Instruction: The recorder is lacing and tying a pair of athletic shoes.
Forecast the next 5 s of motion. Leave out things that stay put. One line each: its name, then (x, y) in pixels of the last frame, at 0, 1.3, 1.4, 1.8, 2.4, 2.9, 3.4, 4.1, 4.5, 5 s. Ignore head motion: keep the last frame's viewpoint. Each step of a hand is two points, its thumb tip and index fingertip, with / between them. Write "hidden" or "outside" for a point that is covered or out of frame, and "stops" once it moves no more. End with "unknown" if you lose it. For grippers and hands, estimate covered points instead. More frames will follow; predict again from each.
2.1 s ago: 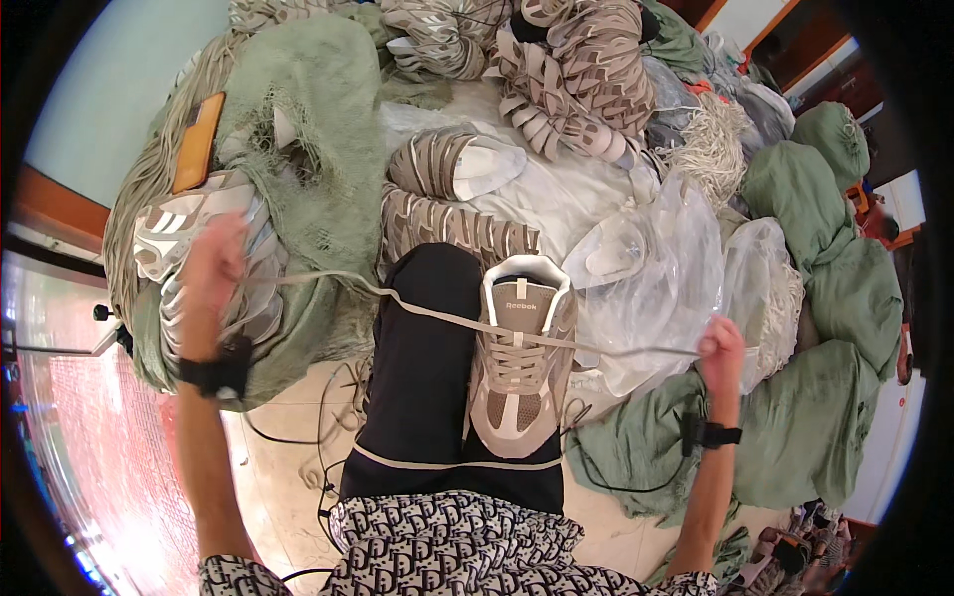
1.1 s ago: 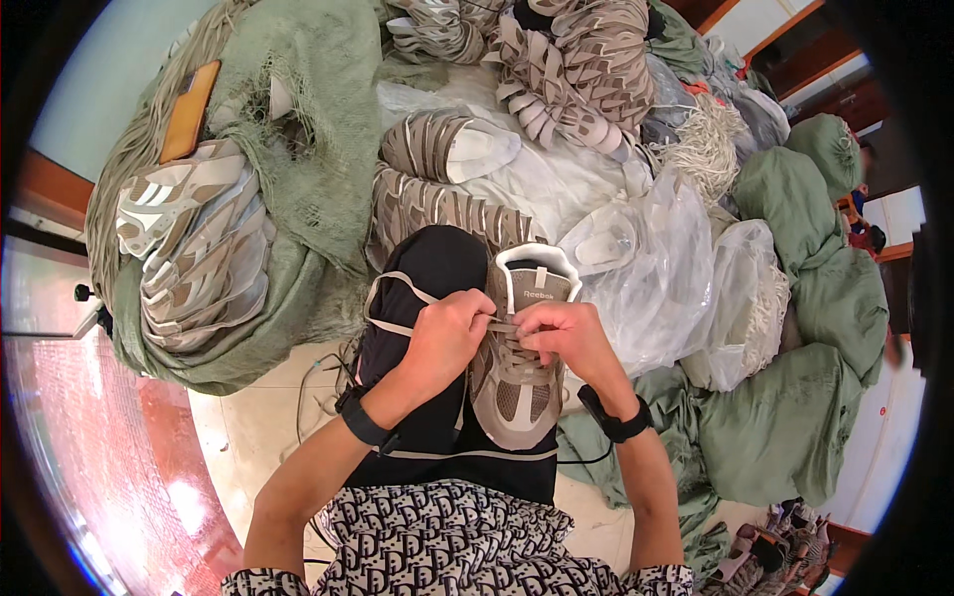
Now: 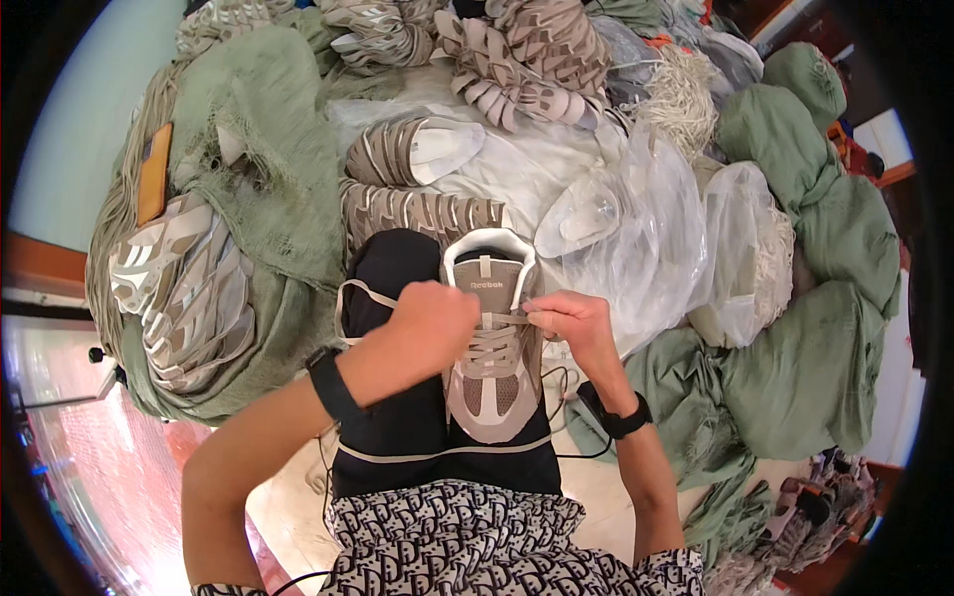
flat beige shoelace: (492, 325) (493, 336) (491, 335) (496, 329) (498, 300) (492, 303) (492, 303) (491, 307) (494, 301) (492, 311)
left hand: (462, 325)/(453, 320) (504, 303)/(503, 308) (503, 303)/(500, 308) (492, 316)/(481, 316) (295, 249)/(309, 237) (375, 291)/(378, 264) (448, 328)/(450, 317) (463, 303)/(465, 298) (433, 316)/(429, 313) (466, 287)/(468, 277)
right hand: (533, 318)/(526, 312) (527, 322)/(532, 317) (528, 321)/(531, 311) (524, 316)/(519, 276) (630, 232)/(619, 235) (660, 254)/(666, 232) (508, 297)/(500, 288) (505, 297)/(500, 280) (561, 242)/(553, 230) (525, 302)/(516, 300)

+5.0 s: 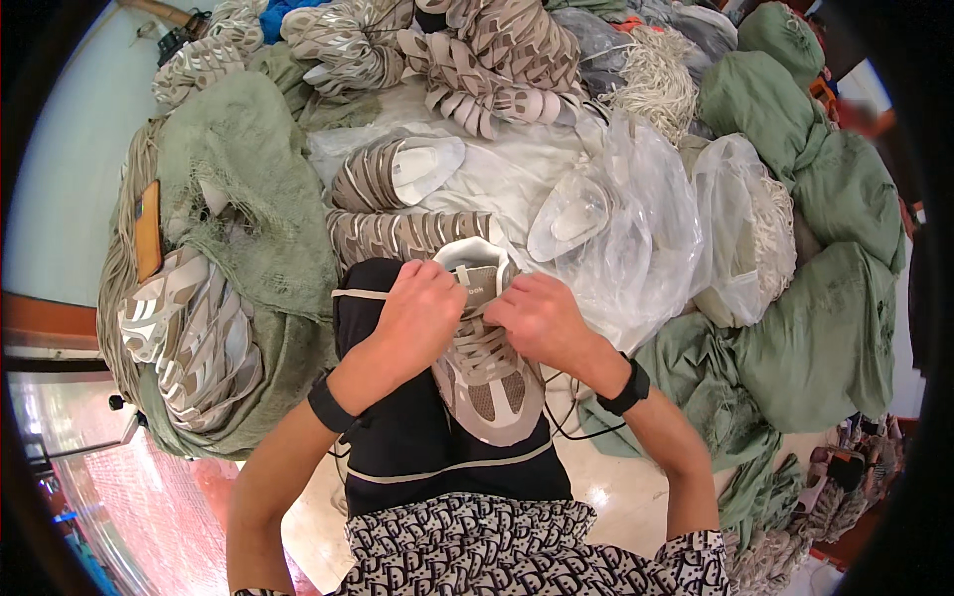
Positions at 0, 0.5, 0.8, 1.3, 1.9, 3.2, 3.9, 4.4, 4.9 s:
taupe Reebok shoe upper: (486, 346) (481, 343) (481, 343) (481, 343) (481, 343) (481, 347) (474, 346) (469, 348) (456, 352)
flat beige shoelace: (477, 328) (473, 320) (477, 320) (473, 317) (471, 326) (463, 331) (444, 348) stops
left hand: (449, 308)/(450, 298) (330, 311)/(337, 296) (347, 274)/(356, 258) (153, 264)/(148, 241) (157, 371)/(167, 383) (435, 319)/(433, 313) (421, 343)/(424, 343) (416, 338)/(417, 323) (406, 330)/(401, 340)
right hand: (509, 316)/(498, 315) (541, 302)/(530, 276) (535, 296)/(524, 273) (611, 242)/(604, 220) (727, 206)/(720, 190) (478, 335)/(467, 318) (448, 351)/(444, 340) (436, 350)/(431, 339) (470, 316)/(462, 307)

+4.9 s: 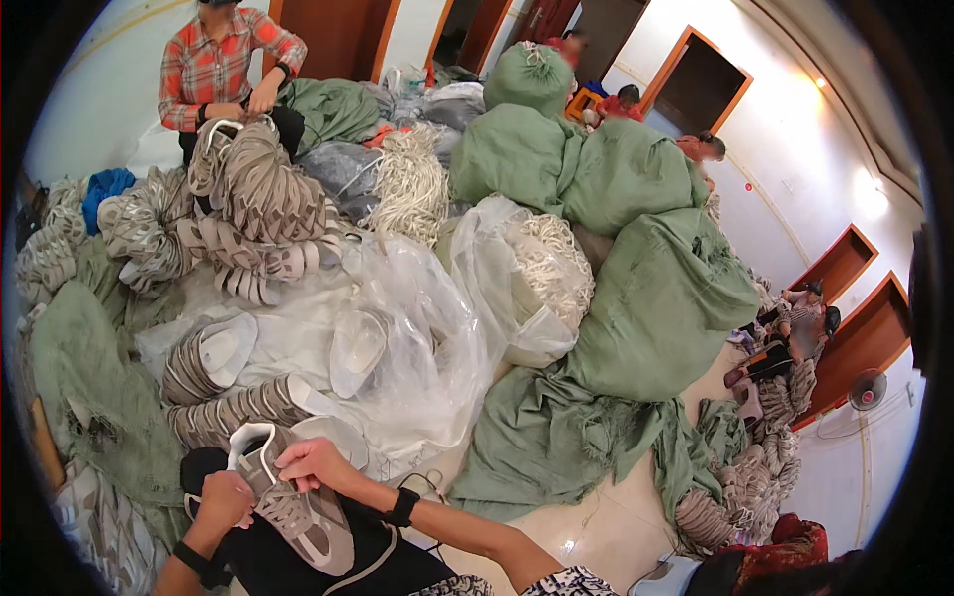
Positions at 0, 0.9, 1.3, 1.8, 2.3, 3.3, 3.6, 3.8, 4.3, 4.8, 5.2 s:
flat beige shoelace: (280, 501) (291, 496) (294, 499) (264, 491) (245, 501) (262, 479) (268, 480) (244, 487) (264, 497) (270, 499) (278, 487)
left hand: (249, 496)/(249, 504) (274, 468)/(276, 467) (287, 469)/(292, 466) (218, 496)/(225, 498) (205, 463)/(217, 459) (117, 463)/(116, 446) (193, 453)/(199, 449) (107, 450)/(112, 438) (245, 484)/(240, 482) (254, 492)/(252, 490) (260, 491)/(256, 488)
right hand: (285, 470)/(278, 465) (298, 472)/(303, 466) (305, 471)/(309, 465) (298, 465)/(282, 446) (265, 491)/(255, 475) (398, 291)/(389, 293) (279, 466)/(281, 463) (270, 485)/(270, 481) (281, 496)/(276, 491) (284, 496)/(279, 492) (294, 459)/(289, 454)

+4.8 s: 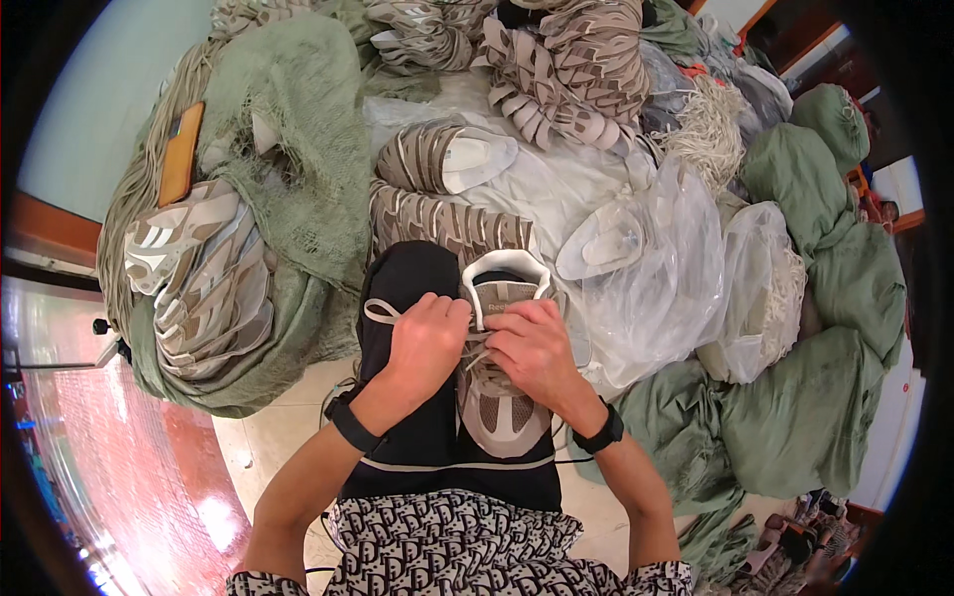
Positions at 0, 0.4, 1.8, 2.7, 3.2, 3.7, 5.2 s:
taupe Reebok shoe upper: (504, 358) (505, 356) (484, 362) (470, 348) (466, 337) (442, 214) (533, 263)
flat beige shoelace: (477, 343) (506, 340) (501, 347) (467, 327) (478, 337) hidden hidden
taupe Reebok shoe upper: (559, 299) (559, 299) (559, 299) (559, 299) (565, 298) (600, 260) (504, 349)
left hand: (459, 323)/(460, 321) (469, 327)/(470, 323) (516, 305)/(517, 307) (383, 104)/(387, 94) (487, 455)/(524, 419) (397, 155)/(413, 137) (516, 391)/(522, 345)
right hand: (496, 350)/(498, 344) (560, 327)/(558, 318) (532, 323)/(538, 321) (550, 366)/(559, 325) (595, 328)/(602, 323) (633, 291)/(641, 274) (524, 489)/(527, 485)

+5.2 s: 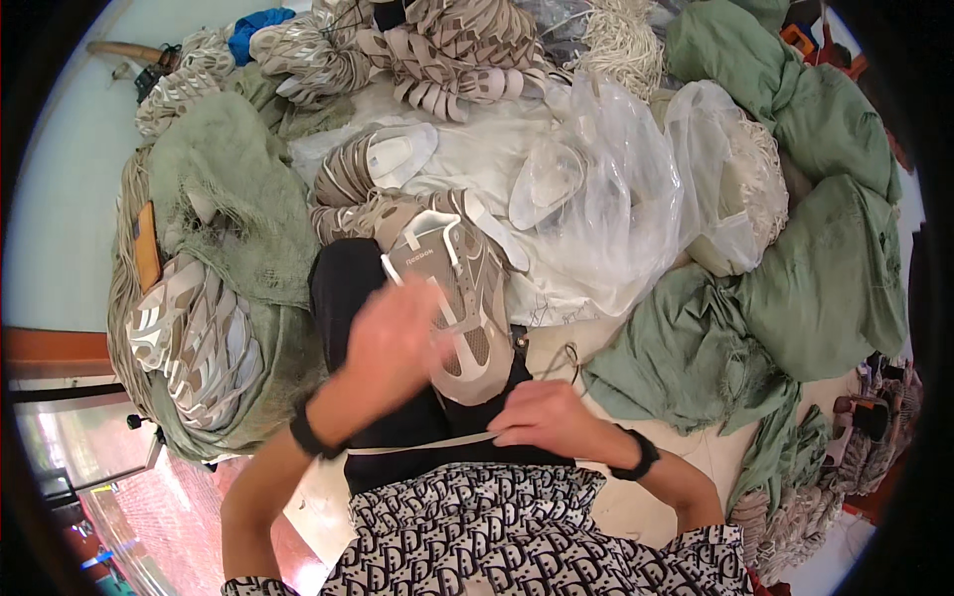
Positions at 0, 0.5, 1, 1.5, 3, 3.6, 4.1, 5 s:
taupe Reebok shoe upper: (455, 308) (444, 298) (444, 298) (444, 298) (444, 298) (428, 302) (436, 307) (439, 307)
flat beige shoelace: (447, 443) (448, 459) (518, 385) (549, 357) (472, 371) (450, 325) (457, 332) (448, 327)
left hand: (455, 337)/(439, 291) (433, 454)/(436, 461) (382, 462)/(386, 464) (327, 429)/(336, 436) (473, 364)/(493, 387) (443, 390)/(452, 364) (463, 403)/(468, 377) (461, 402)/(467, 374)
right hand: (504, 437)/(505, 431) (475, 462)/(479, 457) (671, 269)/(663, 269) (728, 245)/(731, 247) (473, 377)/(459, 355) (458, 323)/(456, 310) (459, 327)/(460, 322) (455, 320)/(456, 318)

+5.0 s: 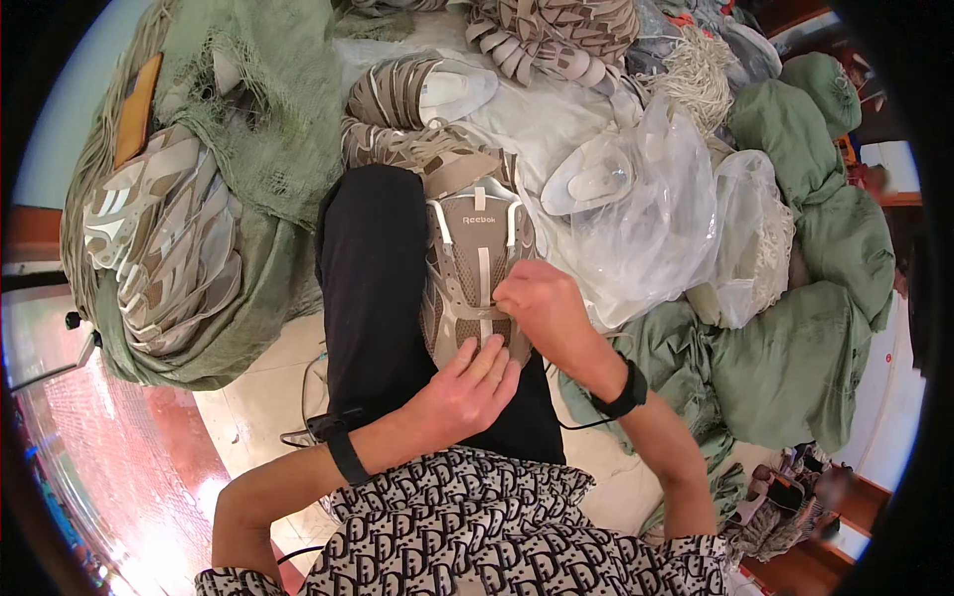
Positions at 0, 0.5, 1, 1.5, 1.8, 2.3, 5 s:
taupe Reebok shoe upper: (477, 276) (475, 275) (482, 278) (485, 283) (487, 275) (500, 293) (546, 475)
left hand: (490, 391)/(506, 364) (484, 393)/(505, 361) (490, 394)/(515, 361) (463, 310)/(462, 305) (462, 307)/(462, 301) (453, 305)/(440, 315) unknown
right hand: (505, 300)/(507, 298) (492, 301)/(491, 300) (503, 295)/(501, 292) (504, 298)/(496, 286) (492, 298)/(490, 283) (499, 312)/(499, 282) unknown

